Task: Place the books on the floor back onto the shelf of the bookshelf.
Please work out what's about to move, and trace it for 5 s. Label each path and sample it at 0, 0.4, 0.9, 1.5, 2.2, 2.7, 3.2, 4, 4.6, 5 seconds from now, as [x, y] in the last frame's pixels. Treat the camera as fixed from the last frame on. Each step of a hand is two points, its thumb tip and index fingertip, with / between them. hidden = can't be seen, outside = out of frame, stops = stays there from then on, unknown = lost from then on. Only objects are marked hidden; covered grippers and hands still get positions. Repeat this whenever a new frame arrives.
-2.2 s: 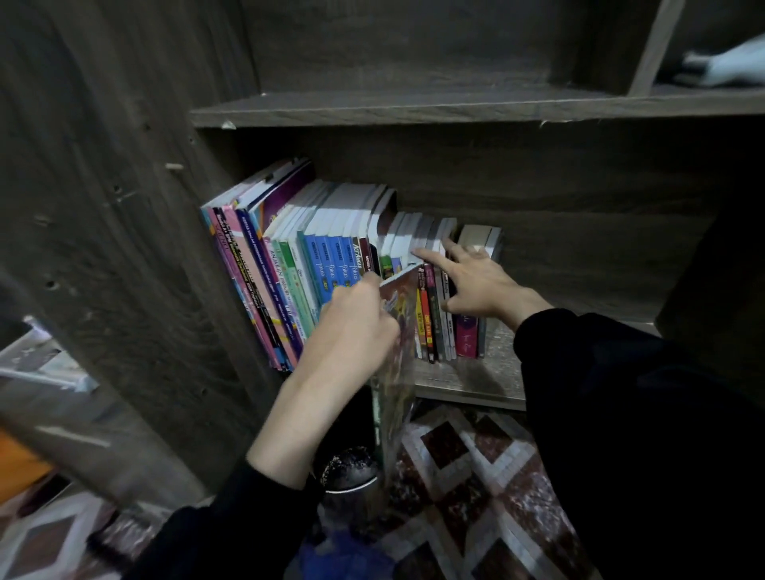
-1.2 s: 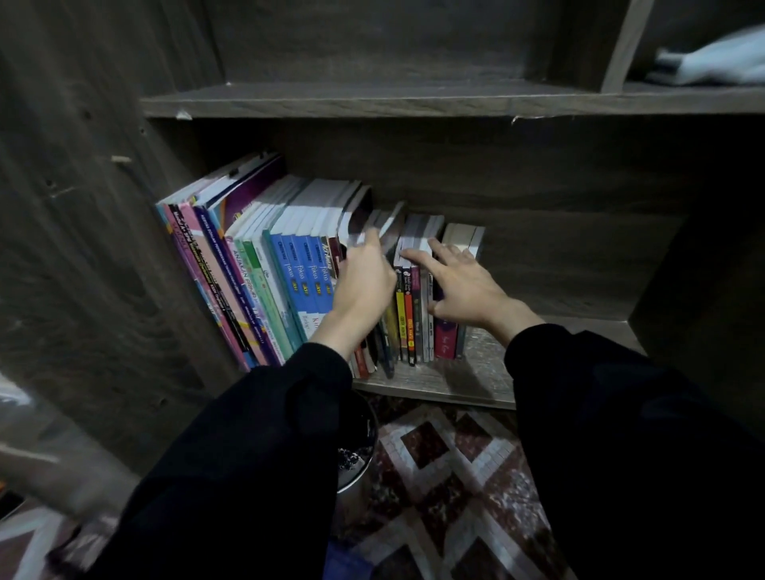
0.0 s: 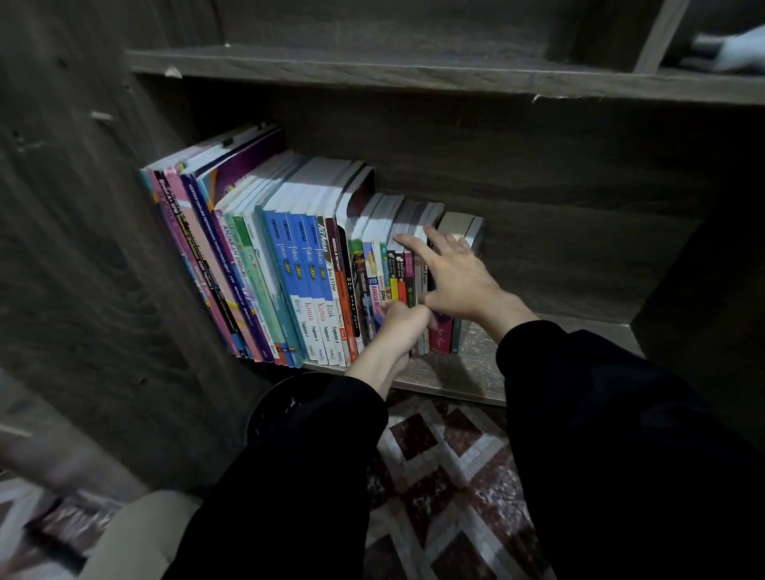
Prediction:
left hand: [435, 329]/[398, 310] [380, 286]/[378, 234] [413, 307]/[387, 226] [419, 304]/[392, 226] [420, 328]/[402, 241] [312, 352]/[268, 294] [295, 347]/[245, 268] [299, 352]/[241, 270] [315, 355]/[242, 295] [318, 353]/[243, 295]
right hand: [420, 294]/[396, 229] [402, 285]/[413, 223] [402, 286]/[414, 222] [441, 340]/[473, 289] [403, 348]/[472, 291] [367, 354]/[399, 320] [327, 350]/[362, 313] [291, 296]/[279, 215] stops

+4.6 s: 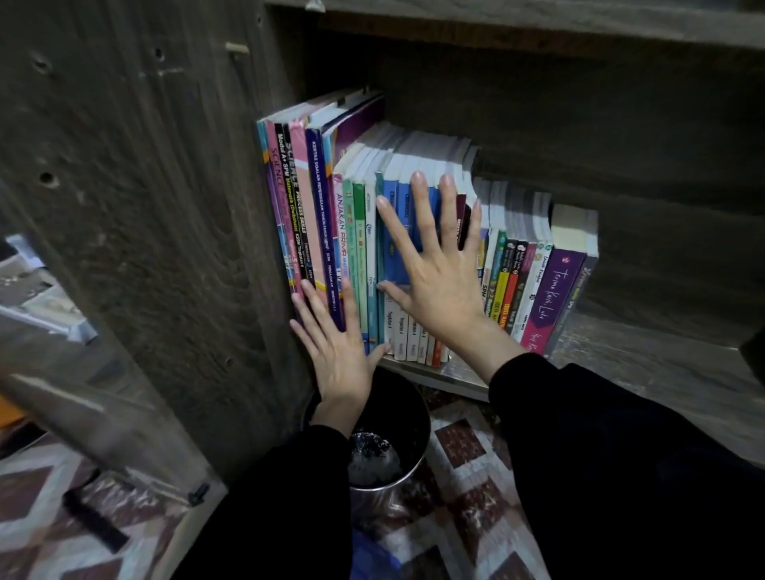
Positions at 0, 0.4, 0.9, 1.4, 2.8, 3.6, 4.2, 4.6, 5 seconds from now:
left hand: [393, 350]/[332, 276] [398, 348]/[332, 277] [400, 344]/[332, 277] [385, 335]/[337, 276] [332, 238]/[274, 198] [338, 229]/[277, 150] [317, 214]/[290, 108] [335, 235]/[301, 113] [462, 221]/[477, 148]
right hand: [383, 280]/[391, 193] [380, 281]/[392, 193] [415, 363]/[465, 306] [384, 375]/[454, 330] [351, 235]/[348, 147] [332, 247]/[326, 147] [331, 233]/[340, 137] [336, 241]/[334, 144] [489, 244]/[517, 171]

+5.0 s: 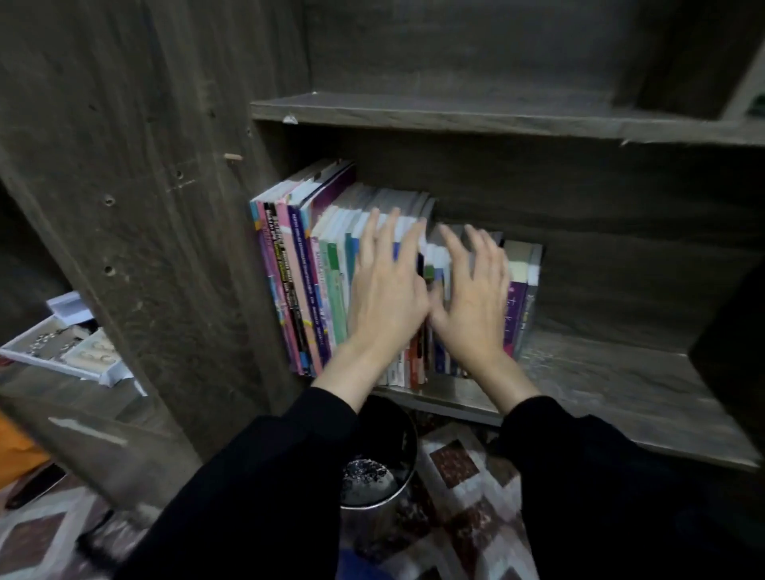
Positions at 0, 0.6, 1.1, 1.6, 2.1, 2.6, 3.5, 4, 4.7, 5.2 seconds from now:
thin colourful paperback: [433, 311] [454, 312] [468, 312] [544, 332] [699, 350] hidden hidden hidden hidden hidden
bunch of small paperbacks with thick purple novel: [508, 299] [478, 300] [491, 310] [562, 328] [728, 355] [759, 341] outside stops
bunch of blue and orange textbooks with black Hot Tips book: [418, 299] [418, 299] [418, 299] [418, 299] [418, 299] [418, 299] [418, 299] [424, 300] [559, 319] [655, 341]
left hand: [409, 268]/[415, 213] [486, 307]/[446, 241] [499, 337]/[448, 278] [559, 357]/[528, 307] [715, 386]/[655, 307] [696, 359]/[665, 302] [431, 274]/[395, 237] [466, 241]/[411, 213] [641, 246]/[609, 220] [762, 254]/[680, 217]
right hand: [438, 282]/[450, 227] [494, 322]/[512, 264] [497, 330]/[563, 274] [580, 343]/[643, 287] [758, 355]/outside [679, 333]/[693, 299] [695, 333]/[713, 312] [696, 332]/[715, 313] [686, 337]/[701, 313] [723, 341]/[741, 291]

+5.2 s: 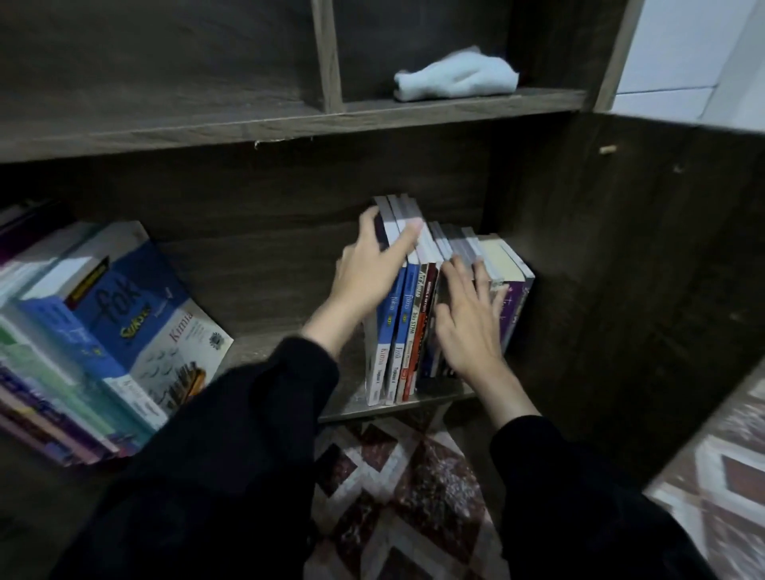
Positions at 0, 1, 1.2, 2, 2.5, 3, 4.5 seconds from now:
bunch of blue and orange textbooks with black Hot Tips book: [403, 311] [316, 302] stops
bunch of blue Kimia and green textbooks: [119, 335] [119, 335] [119, 335] [119, 345] [161, 342] [330, 328] [375, 289]
left hand: [422, 221]/[378, 198] [358, 334]/[345, 271] [213, 298]/[180, 238] [101, 292]/[40, 259] [184, 274]/[147, 242] [351, 248]/[326, 198] [141, 323]/[103, 256]
right hand: [440, 298]/[443, 252] [386, 290]/[409, 244] [388, 294]/[410, 252] [387, 292]/[410, 253] [387, 291]/[408, 253] [385, 290]/[406, 250] [340, 318]/[360, 255]

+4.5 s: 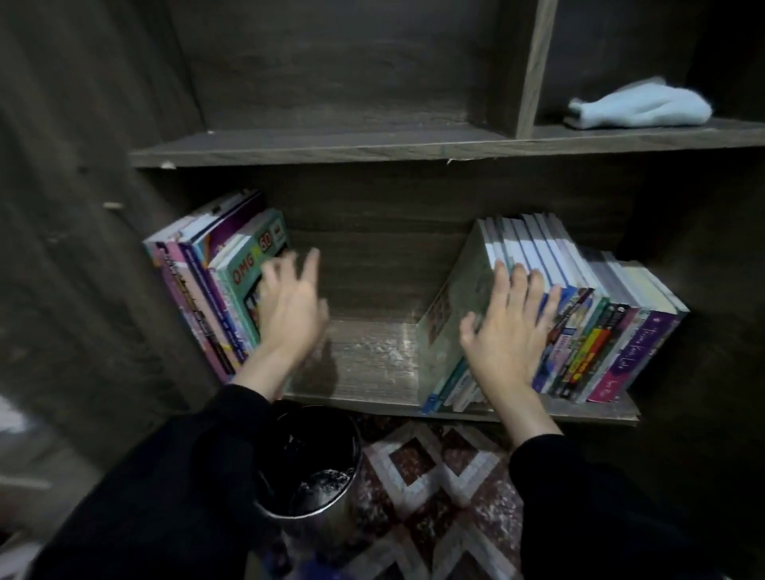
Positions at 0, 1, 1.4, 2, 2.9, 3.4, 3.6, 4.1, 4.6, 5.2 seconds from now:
bunch of purple and green OMG workbooks: [241, 281] [290, 302] [382, 312] [450, 320] [435, 310] stops
bunch of tall pink and black workbooks: [191, 301] [191, 301] [191, 301] [191, 301] [191, 301] [215, 292] [219, 292] [270, 293] [399, 295] [413, 310]
left hand: [321, 295]/[306, 239] [292, 281]/[263, 213] [391, 272]/[376, 228] [465, 364]/[443, 287] [402, 342]/[389, 288] [227, 302]/[160, 248] [232, 285]/[144, 250] [275, 255]/[251, 214] [416, 263]/[406, 236] [400, 410]/[383, 323]
right hand: [478, 318]/[508, 265] [481, 313]/[506, 272] [480, 317]/[505, 276] [491, 314]/[507, 265] [449, 306]/[475, 245] [441, 313]/[464, 254] [442, 313]/[465, 253] [441, 315]/[457, 253] [441, 316]/[462, 249] [444, 307]/[487, 255]

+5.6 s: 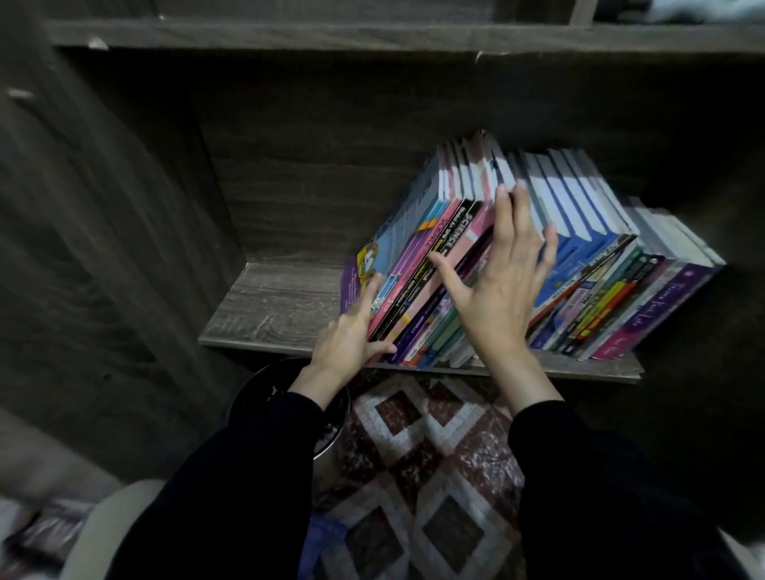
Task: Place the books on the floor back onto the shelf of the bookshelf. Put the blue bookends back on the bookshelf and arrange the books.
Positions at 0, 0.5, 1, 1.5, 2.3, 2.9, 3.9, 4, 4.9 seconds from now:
bunch of tall pink and black workbooks: [409, 254] [446, 260] stops
blue bookend: [323, 538] [323, 538] [260, 536] [281, 534] [363, 478] [337, 502] [194, 270] [196, 255] [228, 256]
blue bookend: hidden [250, 549] [241, 551] [246, 537] [279, 524] [247, 505] [247, 505] [247, 505] hidden
left hand: [395, 348]/[376, 269] [303, 418]/[301, 413] [254, 507]/[238, 511] [268, 487]/[251, 496] [297, 498]/[294, 497] [334, 489]/[341, 424] [217, 257]/[218, 261] [215, 242]/[217, 253] [228, 287]/[216, 278]
right hand: [433, 244]/[508, 187] [377, 405]/[386, 376] [248, 547]/[284, 521] [310, 522]/[312, 514] [344, 517]/[365, 482] [352, 478]/[351, 458] [309, 305]/[307, 297] [301, 313]/[304, 304] [282, 334]/[292, 301]

